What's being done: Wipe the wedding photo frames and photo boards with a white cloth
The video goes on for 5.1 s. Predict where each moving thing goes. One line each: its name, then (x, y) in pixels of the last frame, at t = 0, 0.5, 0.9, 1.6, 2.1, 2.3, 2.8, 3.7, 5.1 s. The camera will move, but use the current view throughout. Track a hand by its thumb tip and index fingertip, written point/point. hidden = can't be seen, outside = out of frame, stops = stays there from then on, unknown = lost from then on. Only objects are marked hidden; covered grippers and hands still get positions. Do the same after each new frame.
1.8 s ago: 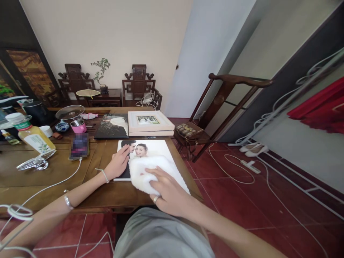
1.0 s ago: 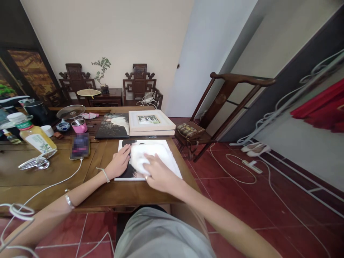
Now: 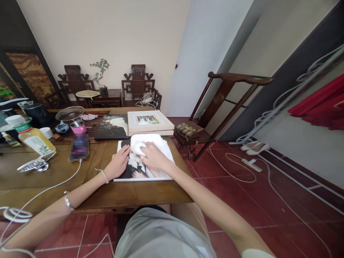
white fluffy cloth: (148, 145) (151, 167) (145, 147) (156, 163) (131, 142) (128, 143) (160, 142) (161, 152) (158, 146)
right hand: (142, 155)/(140, 154) (143, 184)/(141, 180) (138, 156)/(137, 155) (155, 180)/(153, 181) (132, 142)/(130, 145) (131, 144)/(130, 146) (165, 144)/(163, 148) (166, 159)/(162, 161) (155, 157)/(151, 158)

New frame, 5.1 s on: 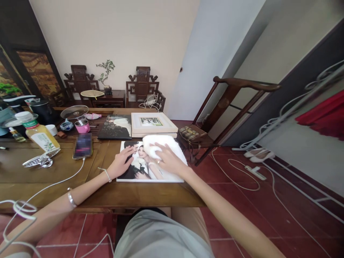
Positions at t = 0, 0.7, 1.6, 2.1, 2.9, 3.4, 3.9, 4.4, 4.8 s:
white fluffy cloth: (162, 148) (154, 151) (163, 165) (149, 158) (173, 172) (173, 151) (166, 155) stops
wedding photo board with white back and gold stand: (147, 161) (147, 161) (146, 161) (145, 161) (151, 151) (143, 163) stops
left hand: (133, 158)/(137, 151) (134, 158)/(137, 151) (114, 136)/(117, 137) (109, 134)/(119, 136) (124, 145)/(128, 145) (122, 148)/(125, 148) (128, 151)/(124, 148) (127, 155)/(119, 153) (131, 158)/(127, 149)
right hand: (158, 159)/(154, 160) (152, 161)/(149, 161) (164, 183)/(160, 183) (140, 173)/(143, 183) (181, 150)/(182, 147) (180, 166)/(172, 171) (176, 172)/(166, 174) (174, 170)/(163, 170) (176, 168)/(165, 167)

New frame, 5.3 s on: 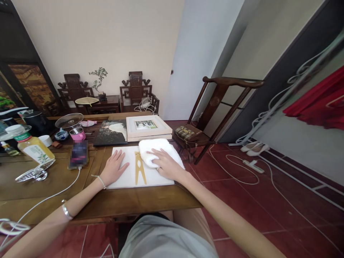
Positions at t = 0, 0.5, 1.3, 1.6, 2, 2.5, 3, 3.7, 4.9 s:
white fluffy cloth: (158, 153) (163, 165) (172, 184) (158, 153) (157, 159) (150, 156) (151, 179) (142, 153) (142, 176)
left hand: (128, 164)/(125, 154) (128, 164)/(126, 154) (130, 164)/(127, 155) (129, 164)/(127, 154) (126, 161)/(127, 154) (123, 161)/(126, 154) (124, 161)/(126, 154) (123, 162)/(127, 153) (121, 154)/(124, 149)
right hand: (162, 168)/(150, 167) (175, 185)/(161, 185) (185, 209)/(167, 208) (162, 165)/(152, 164) (157, 176)/(145, 173) (149, 172)/(138, 168) (146, 198)/(135, 196) (137, 168)/(130, 165) (148, 190)/(142, 197)

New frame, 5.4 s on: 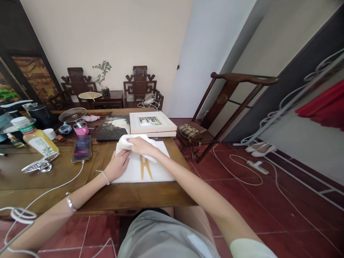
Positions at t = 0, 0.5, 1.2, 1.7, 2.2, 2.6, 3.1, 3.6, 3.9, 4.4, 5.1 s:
white fluffy cloth: (132, 144) (146, 143) (171, 175) (161, 143) (173, 178) (157, 145) (162, 175) (151, 145) (153, 167) (144, 149) (147, 166)
right hand: (135, 147)/(131, 149) (146, 146)/(143, 148) (181, 193)/(168, 195) (162, 153)/(155, 154) (185, 195)/(175, 200) (155, 157)/(149, 155) (161, 198)/(151, 198) (142, 155)/(139, 153) (146, 187)/(137, 183) (138, 162)/(131, 158) (139, 183)/(132, 180)

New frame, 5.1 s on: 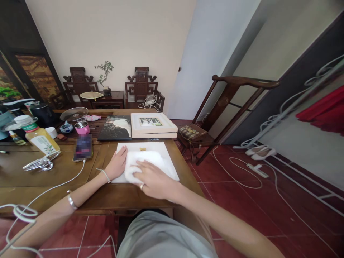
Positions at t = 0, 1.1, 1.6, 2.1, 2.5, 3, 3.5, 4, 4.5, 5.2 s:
white fluffy cloth: (148, 166) (150, 152) (128, 144) (164, 145) (172, 171) (162, 145) (168, 172) (157, 147) (152, 168) (150, 165)
right hand: (140, 183)/(133, 179) (139, 151)/(141, 155) (118, 139)/(122, 143) (158, 141)/(156, 142) (169, 179)/(168, 182) (154, 152)/(152, 152) (163, 187)/(161, 190) (146, 155)/(145, 157) (147, 185)/(140, 185) (144, 184)/(134, 181)

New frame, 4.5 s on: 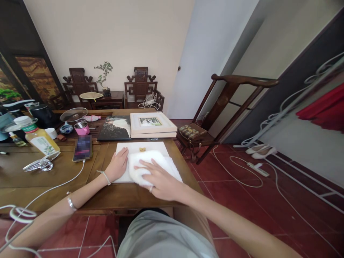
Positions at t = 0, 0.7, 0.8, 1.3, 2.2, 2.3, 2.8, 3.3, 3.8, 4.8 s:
white fluffy cloth: (152, 168) (149, 164) (150, 173) (144, 147) (143, 149) (132, 148) (158, 147) (171, 171) (158, 149) (148, 147)
left hand: (126, 158)/(130, 151) (125, 159)/(131, 151) (125, 160)/(130, 151) (126, 153)/(130, 148) (129, 159)/(133, 155) (129, 159)/(133, 158) (128, 160)/(132, 154) stops
right hand: (146, 184)/(140, 185) (143, 183)/(134, 181) (144, 194)/(134, 191) (138, 159)/(132, 158) (129, 148)/(133, 151) (123, 146)/(126, 150) (149, 143)/(149, 144) (170, 180)/(168, 179) (148, 147)/(149, 153) (139, 154)/(138, 155)

